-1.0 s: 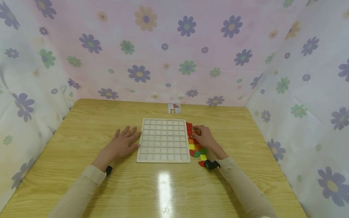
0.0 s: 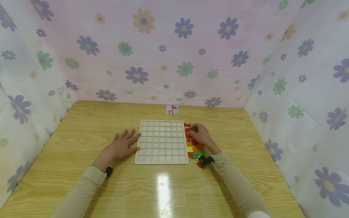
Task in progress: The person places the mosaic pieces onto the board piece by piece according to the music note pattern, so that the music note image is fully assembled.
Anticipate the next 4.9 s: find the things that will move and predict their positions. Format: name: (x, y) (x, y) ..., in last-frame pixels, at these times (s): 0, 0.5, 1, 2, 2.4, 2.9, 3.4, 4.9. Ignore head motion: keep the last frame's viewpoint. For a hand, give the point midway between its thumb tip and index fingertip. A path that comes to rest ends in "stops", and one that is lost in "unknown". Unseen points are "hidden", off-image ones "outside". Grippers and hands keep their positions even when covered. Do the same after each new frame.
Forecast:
red square tile: (188, 131) (188, 130) (187, 129) (177, 134) (171, 131) (165, 124) (164, 122) (163, 123)
right hand: (192, 132) (192, 131) (190, 130) (180, 135) (174, 133) (168, 125) (167, 123) (165, 124)

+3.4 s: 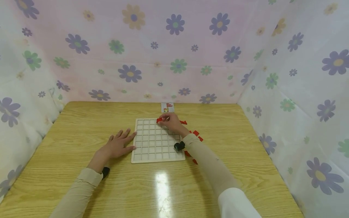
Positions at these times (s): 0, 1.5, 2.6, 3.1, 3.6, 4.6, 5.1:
right hand: (162, 121) (160, 122) (161, 120) (169, 119) (186, 121) (184, 124) (184, 124)

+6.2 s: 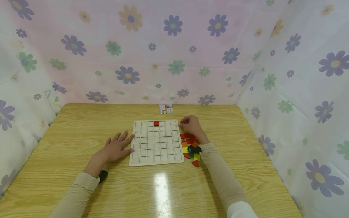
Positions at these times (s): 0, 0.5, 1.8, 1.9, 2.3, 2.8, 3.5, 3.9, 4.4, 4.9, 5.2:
red triangle tile: (181, 124) (178, 124) (164, 123) (164, 123) (163, 123) stops
right hand: (183, 124) (180, 124) (167, 122) (167, 122) (165, 122) (164, 122) (164, 123) (167, 118) (184, 128) (187, 136) (185, 136)

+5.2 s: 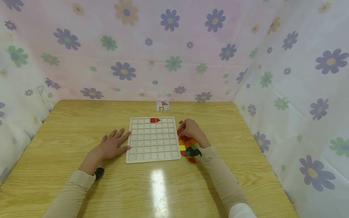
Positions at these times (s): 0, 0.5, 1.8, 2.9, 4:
red square tile: (179, 132) (161, 133) (153, 125) stops
right hand: (182, 133) (165, 132) (157, 124) stops

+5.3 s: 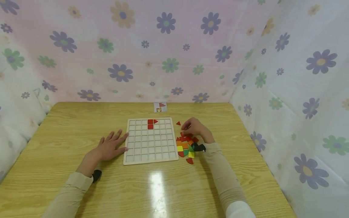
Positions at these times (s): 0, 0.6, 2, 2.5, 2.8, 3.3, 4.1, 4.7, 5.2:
red square tile: (183, 134) (181, 133) (170, 131) (161, 132) (160, 129) (158, 126) stops
right hand: (185, 132) (185, 132) (173, 132) (164, 132) (163, 128) (161, 125) (160, 125) (160, 125) (171, 118)

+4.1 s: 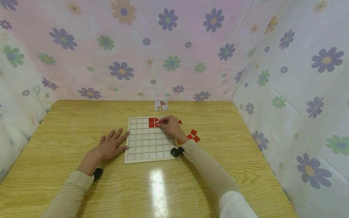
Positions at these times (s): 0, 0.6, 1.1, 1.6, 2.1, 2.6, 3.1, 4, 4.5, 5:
red triangle tile: (180, 122) (180, 122) (180, 122) (180, 122) (180, 122) (180, 122) (173, 122) (164, 124) stops
right hand: (161, 124) (161, 124) (172, 117) (182, 122) (182, 124) (182, 124) (175, 122) (166, 124) stops

